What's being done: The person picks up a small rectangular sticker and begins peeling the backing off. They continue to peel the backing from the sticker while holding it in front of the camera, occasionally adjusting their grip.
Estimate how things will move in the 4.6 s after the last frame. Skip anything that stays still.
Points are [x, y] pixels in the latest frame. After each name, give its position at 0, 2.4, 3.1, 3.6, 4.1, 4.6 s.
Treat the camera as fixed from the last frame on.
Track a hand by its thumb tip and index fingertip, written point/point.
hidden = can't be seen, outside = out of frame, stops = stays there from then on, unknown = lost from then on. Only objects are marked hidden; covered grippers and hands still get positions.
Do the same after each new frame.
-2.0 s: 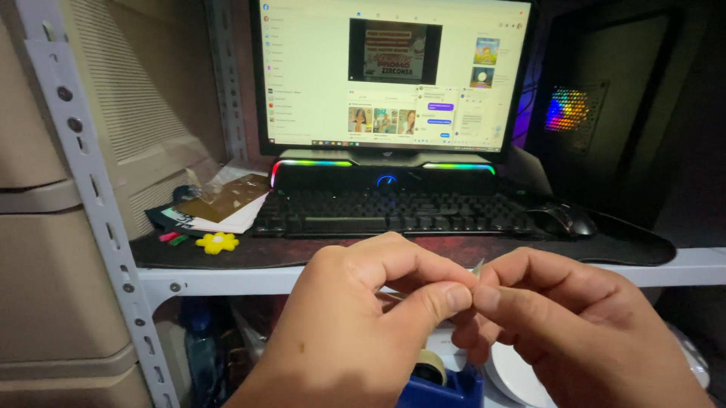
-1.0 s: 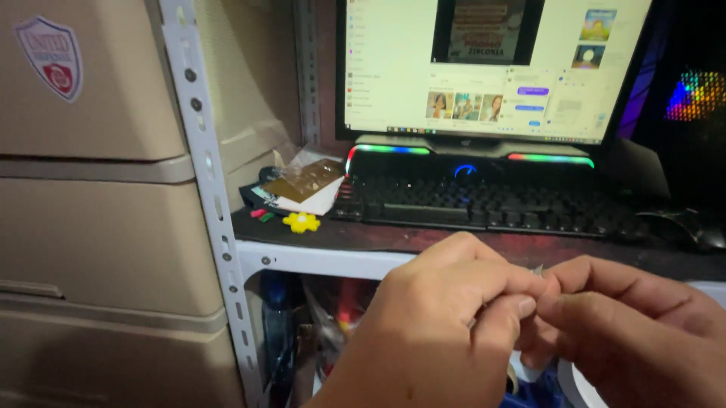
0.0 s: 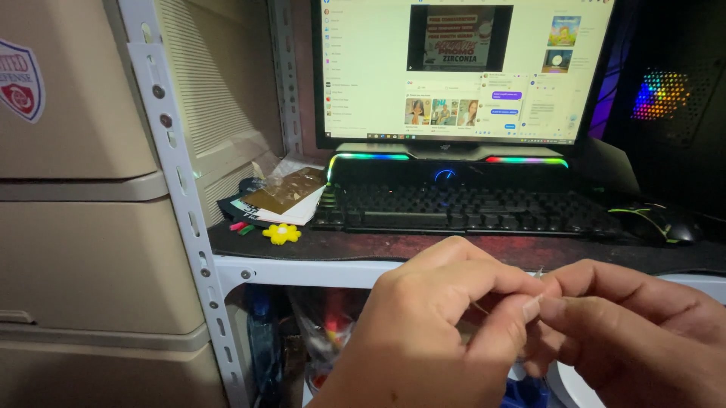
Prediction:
small rectangular sticker with gold lettering: [531, 279] hidden hidden hidden [658, 277] [622, 270]
left hand: [526, 299]/[549, 301] [484, 302]/[515, 295] [486, 308]/[504, 295] [528, 299]/[541, 288] [678, 294]/[690, 315] [625, 299]/[647, 306]

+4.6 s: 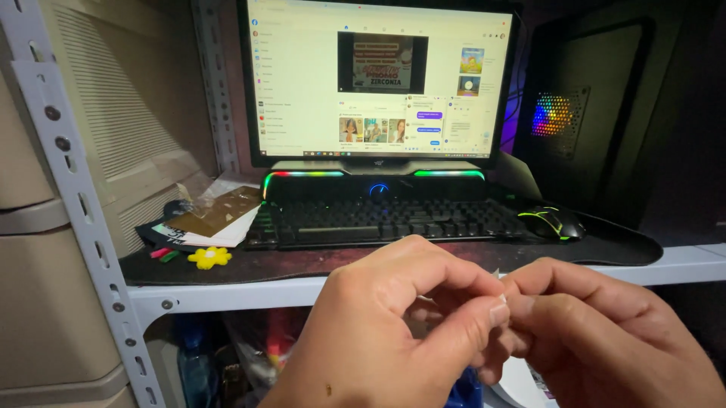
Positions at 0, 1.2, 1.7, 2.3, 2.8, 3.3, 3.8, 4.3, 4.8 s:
small rectangular sticker with gold lettering: [495, 277] [501, 243] [498, 247] [523, 238] [542, 244] [542, 255] [545, 250] [549, 246] [552, 242]
left hand: [488, 301]/[505, 305] [500, 267]/[512, 267] [497, 272]/[510, 271] [518, 264]/[535, 262] [539, 265]/[552, 269] [532, 256]/[541, 267] [531, 253]/[549, 252] [535, 247]/[554, 249] [545, 245]/[559, 244]
right hand: [510, 305]/[485, 322] [524, 268]/[500, 283] [522, 271]/[497, 287] [544, 271]/[520, 276] [563, 268]/[543, 282] [558, 262]/[535, 270] [555, 254]/[537, 256] [562, 248]/[539, 258] [568, 246]/[545, 256]

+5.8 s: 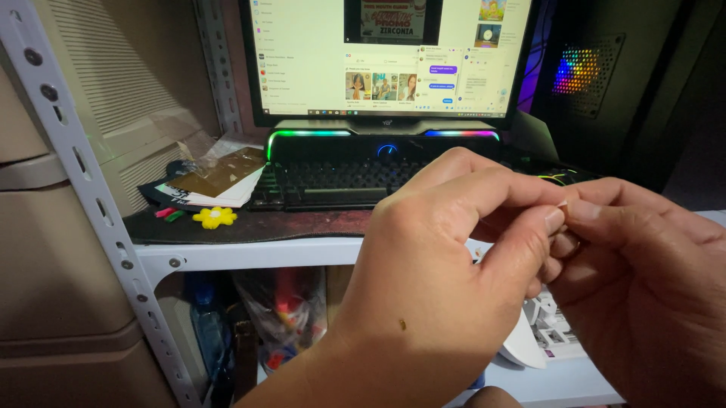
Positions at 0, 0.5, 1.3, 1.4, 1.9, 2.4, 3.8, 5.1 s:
small rectangular sticker with gold lettering: [560, 206] [563, 207] [492, 247] [491, 247] [494, 246] [494, 248] [497, 250] [489, 261]
left hand: [549, 210]/[567, 205] [550, 210]/[571, 206] [543, 215]/[568, 216] [543, 216]/[566, 214] [536, 219]/[560, 212] [532, 221]/[556, 218] [537, 223]/[569, 220] [549, 221]/[575, 214]
right hand: [580, 210]/[557, 215] [582, 207]/[557, 216] [580, 213]/[547, 218] [578, 212]/[549, 217] [574, 217]/[540, 218] [571, 220]/[539, 217] [569, 224]/[547, 228] [583, 222]/[550, 232]

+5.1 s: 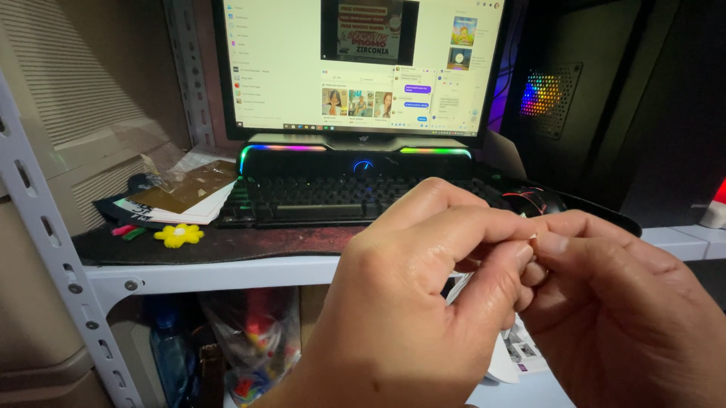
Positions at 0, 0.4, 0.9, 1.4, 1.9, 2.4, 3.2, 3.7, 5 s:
small rectangular sticker with gold lettering: [463, 281] [456, 280] [469, 282] [488, 279] [491, 243] [495, 200] [502, 209] [507, 208] [452, 245]
left hand: [518, 244]/[543, 237] [508, 245]/[537, 243] [522, 248]/[552, 238] [543, 248]/[579, 233] [479, 207]/[496, 202] [485, 209]/[499, 201] [490, 215]/[504, 210] [489, 215]/[508, 211] [489, 226]/[510, 219]
right hand: [550, 242]/[520, 251] [544, 234]/[518, 243] [553, 246]/[529, 251] [570, 247]/[541, 258] [515, 209]/[484, 242] [515, 202]/[486, 232] [518, 210]/[479, 253] [529, 211]/[486, 225] [533, 218]/[496, 223]

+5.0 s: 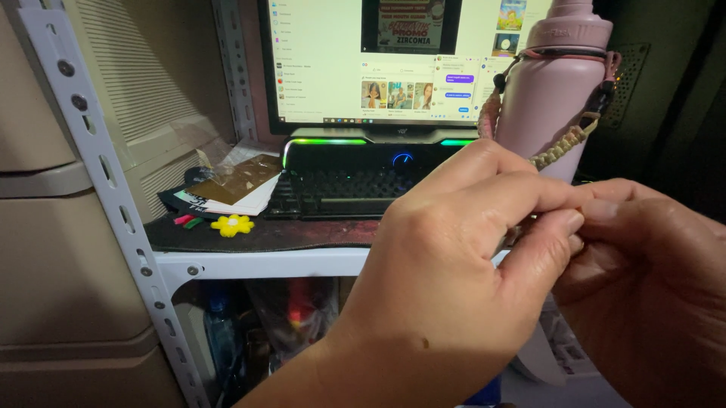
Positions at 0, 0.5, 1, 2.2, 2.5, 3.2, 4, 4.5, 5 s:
small rectangular sticker with gold lettering: [513, 236] [521, 235] [520, 234] outside outside [582, 186] [686, 204] [526, 216] [501, 227]
left hand: [565, 215]/[585, 208] [577, 217]/[596, 207] [586, 204]/[609, 193] outside outside [587, 214]/[623, 195] [693, 226]/[722, 211] [552, 209]/[565, 216] [532, 219]/[551, 218]
right hand: [601, 210]/[558, 214] [604, 208]/[556, 238] [624, 208]/[577, 207] outside outside [606, 223]/[583, 229] [687, 241]/[664, 243] [571, 220]/[550, 241] [553, 223]/[533, 240]

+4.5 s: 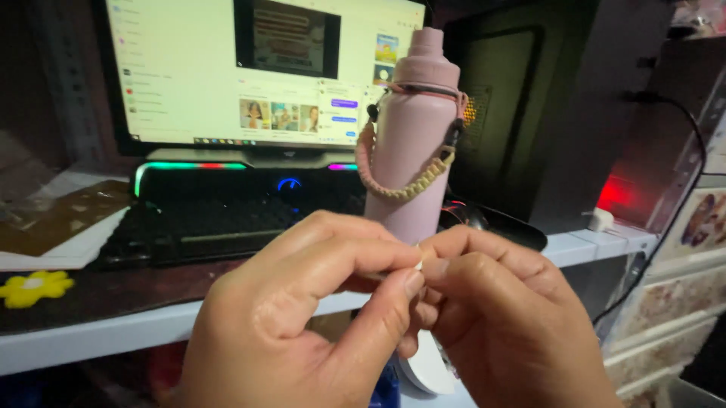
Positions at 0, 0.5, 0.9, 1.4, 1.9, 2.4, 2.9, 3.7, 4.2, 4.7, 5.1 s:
small rectangular sticker with gold lettering: [391, 270] [368, 281] [385, 289] [422, 254] hidden hidden hidden outside [696, 285] [633, 248] [663, 246]
left hand: [411, 267]/[423, 274] [393, 279]/[411, 277] [410, 288]/[434, 286] [469, 252]/[483, 245] [676, 119]/[659, 129] [653, 116]/[633, 127] [621, 124]/[617, 137] outside outside outside outside
right hand: [434, 266]/[417, 290] [421, 268]/[403, 287] [433, 278]/[409, 291] [486, 256]/[465, 262] [658, 117]/[642, 141] [643, 111]/[628, 139] [624, 133]/[597, 146] outside outside [721, 212]/[710, 201] outside/[725, 238]

